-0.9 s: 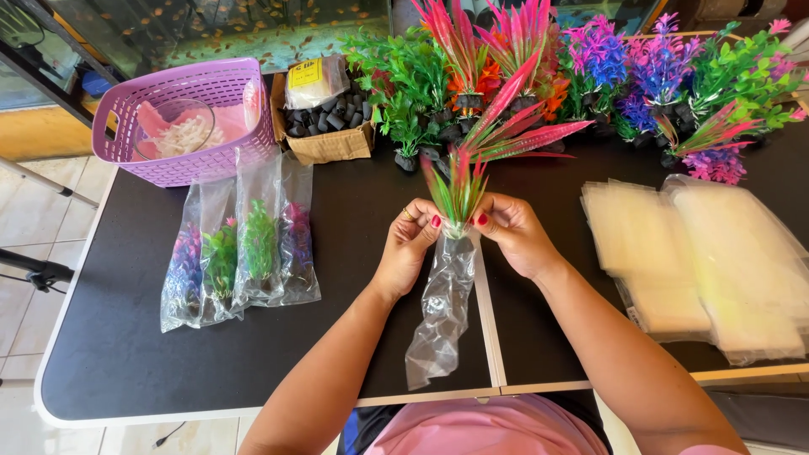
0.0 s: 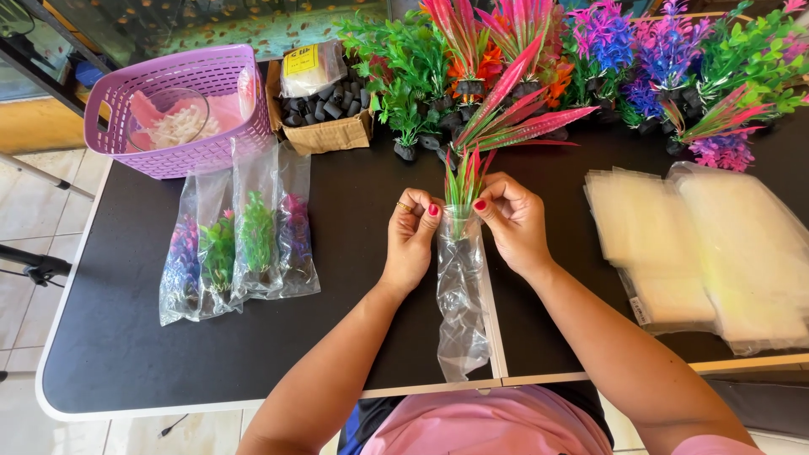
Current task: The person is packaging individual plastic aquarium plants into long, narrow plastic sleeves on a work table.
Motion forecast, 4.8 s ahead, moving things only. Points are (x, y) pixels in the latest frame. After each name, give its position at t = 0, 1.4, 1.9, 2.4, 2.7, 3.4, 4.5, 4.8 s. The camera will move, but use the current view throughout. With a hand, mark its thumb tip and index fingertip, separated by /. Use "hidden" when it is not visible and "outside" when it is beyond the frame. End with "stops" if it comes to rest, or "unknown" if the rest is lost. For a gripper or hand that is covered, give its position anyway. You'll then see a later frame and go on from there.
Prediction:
small green plastic plant with red tips: (461, 200) (457, 230) (462, 244) (459, 256) (463, 246) (517, 229) (492, 264) (488, 253)
long clear plastic sleeve: (460, 293) (448, 288) (455, 291) (449, 296) (450, 271) (519, 224) (513, 224) (522, 214)
left hand: (435, 203)/(430, 211) (439, 205)/(434, 210) (441, 206)/(436, 211) (443, 211)/(436, 214) (448, 213)/(455, 201) (483, 295)/(474, 269) (497, 287)/(496, 275) (484, 280)/(483, 267)
right hand: (473, 195)/(479, 204) (469, 195)/(475, 204) (473, 194)/(477, 205) (459, 222)/(460, 222) (467, 206)/(466, 211) (585, 154)/(578, 161) (534, 152)/(531, 152) (567, 127)/(570, 131)

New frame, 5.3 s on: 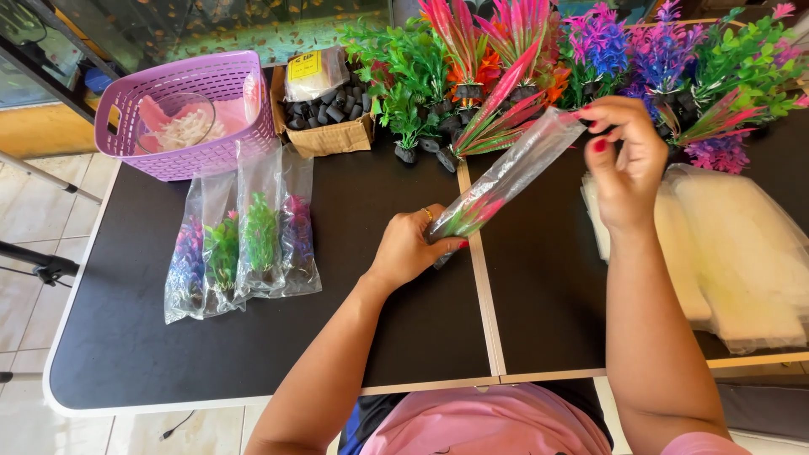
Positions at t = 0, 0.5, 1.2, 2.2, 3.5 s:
small green plastic plant with red tips: (465, 222) (452, 208) (460, 218) (467, 229) (465, 231)
long clear plastic sleeve: (502, 183) (493, 185) (492, 173) (502, 201) (492, 205)
left hand: (462, 244)/(446, 232) (441, 224)/(434, 209) (462, 242)/(447, 232) (465, 253)/(453, 245) (460, 256)/(453, 246)
right hand: (597, 138)/(583, 119) (561, 146)/(546, 149) (591, 145)/(583, 115) (570, 128)/(566, 151) (552, 134)/(552, 135)

